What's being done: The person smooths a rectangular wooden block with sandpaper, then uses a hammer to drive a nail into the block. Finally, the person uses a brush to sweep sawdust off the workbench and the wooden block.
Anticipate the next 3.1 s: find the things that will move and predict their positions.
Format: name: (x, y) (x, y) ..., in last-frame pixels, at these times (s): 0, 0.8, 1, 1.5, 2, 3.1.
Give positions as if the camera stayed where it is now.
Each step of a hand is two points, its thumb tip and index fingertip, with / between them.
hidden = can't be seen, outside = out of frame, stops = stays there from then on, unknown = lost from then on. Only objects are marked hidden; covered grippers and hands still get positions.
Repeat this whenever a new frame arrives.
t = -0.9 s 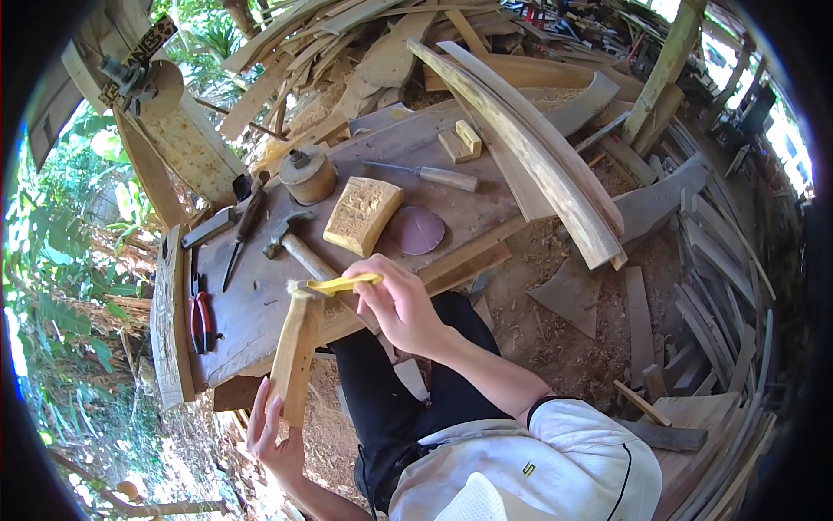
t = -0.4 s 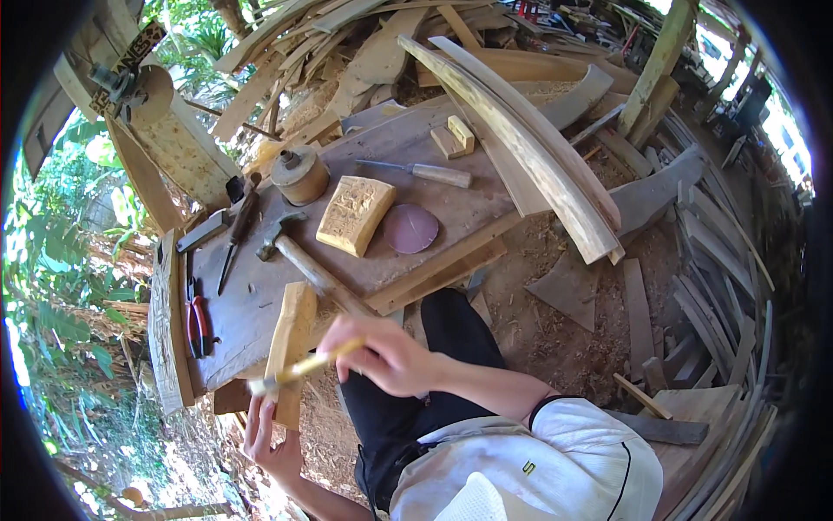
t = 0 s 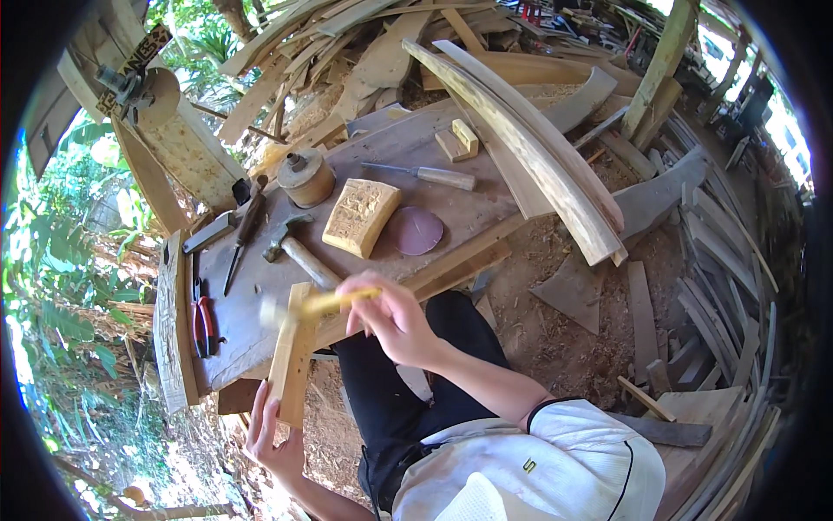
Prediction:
long rectangular wooden block: (292, 354) (284, 355) (278, 360) (276, 355) (281, 356) (269, 361)
yellow-handled brush: (323, 303) (337, 318) (337, 307) (311, 373) (315, 353) (303, 372)
left hand: (291, 412)/(275, 395) (295, 409)/(256, 398) (283, 410)/(256, 410) (277, 404)/(266, 410) (287, 406)/(274, 413) (254, 413)/(293, 411)
right hand: (354, 302)/(341, 292) (366, 327)/(355, 314) (365, 325)/(355, 311) (351, 356)/(339, 346) (344, 356)/(332, 346) (326, 379)/(319, 369)

